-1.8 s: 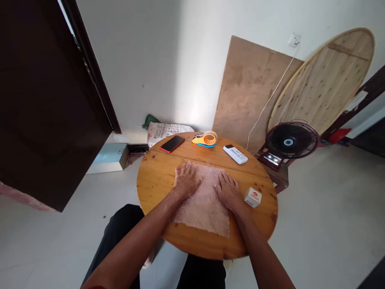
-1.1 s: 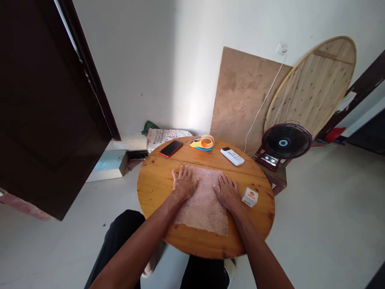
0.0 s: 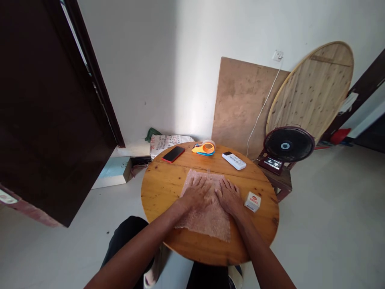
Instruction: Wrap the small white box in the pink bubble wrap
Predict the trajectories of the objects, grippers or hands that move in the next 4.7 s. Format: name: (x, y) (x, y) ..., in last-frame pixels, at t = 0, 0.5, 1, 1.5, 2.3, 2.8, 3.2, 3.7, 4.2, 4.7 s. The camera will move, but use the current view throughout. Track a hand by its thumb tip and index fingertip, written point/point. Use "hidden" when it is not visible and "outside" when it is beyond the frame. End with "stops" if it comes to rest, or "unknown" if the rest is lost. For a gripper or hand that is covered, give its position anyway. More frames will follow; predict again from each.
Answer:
pink bubble wrap sheet: (205, 205) (205, 205) (205, 205) (205, 205) (205, 205) (206, 200) (204, 201) (202, 199) (201, 202) (201, 198)
small white box: (253, 201) (253, 201) (253, 201) (253, 201) (251, 191) (211, 191) (209, 197) stops
left hand: (212, 201)/(210, 185) (214, 205)/(210, 186) (199, 189)/(196, 178) (215, 228)/(216, 208) (213, 229)/(216, 211) (206, 219)/(211, 203) (201, 218)/(198, 198) (201, 218)/(197, 197) (199, 223)/(197, 199) (196, 234)/(202, 216)
right hand: (217, 190)/(221, 181) (221, 190)/(218, 179) (214, 192)/(215, 182) (215, 191)/(216, 181) (250, 194)/(251, 189) (211, 193)/(209, 187) (208, 202)/(207, 193) (206, 203)/(203, 191) (215, 210)/(212, 194) (220, 215)/(216, 219)

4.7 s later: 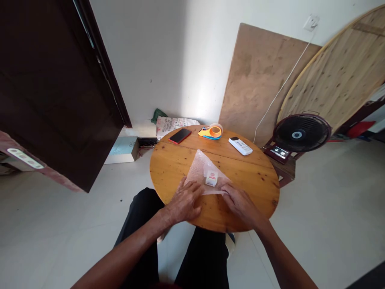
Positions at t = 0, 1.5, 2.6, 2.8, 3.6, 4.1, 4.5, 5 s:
pink bubble wrap sheet: (206, 177) (214, 174) (213, 173) (213, 173) stops
left hand: (200, 206)/(206, 193) (212, 176)/(210, 175) (211, 174)/(209, 174) (211, 174)/(209, 174) (207, 172)/(204, 171) (204, 174)/(197, 168) (202, 177)/(195, 177) (203, 173)/(203, 172)
right hand: (224, 193)/(220, 196) (221, 179)/(223, 183) (220, 175)/(222, 178) (222, 177)/(220, 172) (215, 181)/(210, 180) (214, 182)/(211, 180) (214, 181)/(212, 181) (214, 181)/(207, 178)

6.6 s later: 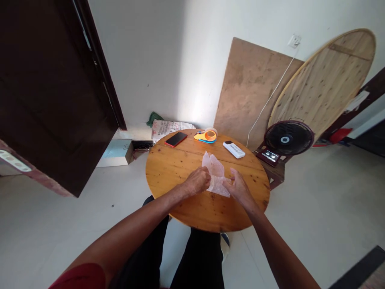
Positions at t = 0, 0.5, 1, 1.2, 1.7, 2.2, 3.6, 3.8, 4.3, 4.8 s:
pink bubble wrap sheet: (215, 176) (215, 174) (213, 172) (212, 172) (208, 170) stops
left hand: (207, 182)/(207, 187) (207, 182)/(207, 186) (209, 183)/(208, 186) (209, 183)/(208, 186) (208, 183)/(212, 182) (205, 182)/(210, 167) (205, 184)/(207, 182) stops
right hand: (224, 180)/(229, 169) (220, 182)/(219, 181) (217, 179)/(217, 174) (217, 176)/(220, 172) (216, 175)/(215, 172) (211, 183)/(211, 170) (215, 174)/(214, 175) (213, 173)/(211, 174) (214, 170)/(211, 172) (213, 165)/(214, 168)

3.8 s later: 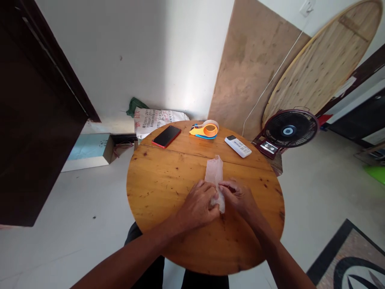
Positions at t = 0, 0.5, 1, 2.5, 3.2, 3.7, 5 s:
pink bubble wrap sheet: (215, 184) (215, 184) (215, 185) (219, 189) (217, 202) (217, 205) (220, 204)
left hand: (213, 206)/(217, 202) (214, 206)/(218, 204) (214, 206)/(218, 204) (214, 203)/(216, 199) (211, 202)/(207, 183) (204, 205)/(212, 199) (225, 214)/(214, 198)
right hand: (222, 187)/(218, 187) (222, 182)/(218, 184) (220, 173)/(220, 175) (225, 185)/(228, 186) (226, 207)/(223, 207) (227, 215)/(220, 212) (225, 195)/(221, 197)

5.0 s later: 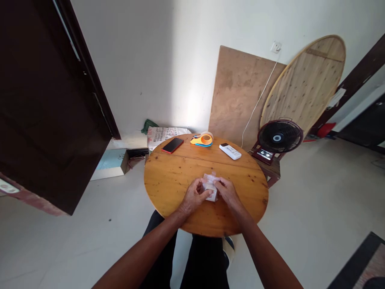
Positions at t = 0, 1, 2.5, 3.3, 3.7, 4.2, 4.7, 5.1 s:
left hand: (212, 190)/(206, 183) (211, 187)/(206, 172) (210, 186)/(207, 173) (208, 186)/(209, 177) (207, 187)/(210, 181) stops
right hand: (214, 181)/(212, 184) (210, 188)/(210, 180) (215, 190)/(209, 185) (213, 189)/(209, 181) (213, 187)/(209, 181) (212, 189)/(208, 183) (218, 188)/(217, 177) (213, 190)/(208, 180)

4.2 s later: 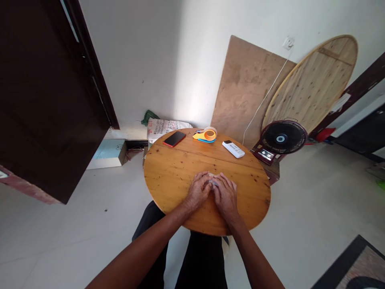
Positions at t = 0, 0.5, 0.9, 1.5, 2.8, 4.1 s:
left hand: (210, 184)/(214, 179) (209, 185)/(214, 179) (209, 184)/(214, 179) (208, 185)/(213, 179) (208, 184)/(213, 179) (213, 187)/(208, 168)
right hand: (216, 186)/(211, 180) (222, 187)/(222, 175) (217, 188)/(213, 177) (222, 187)/(222, 175) unknown

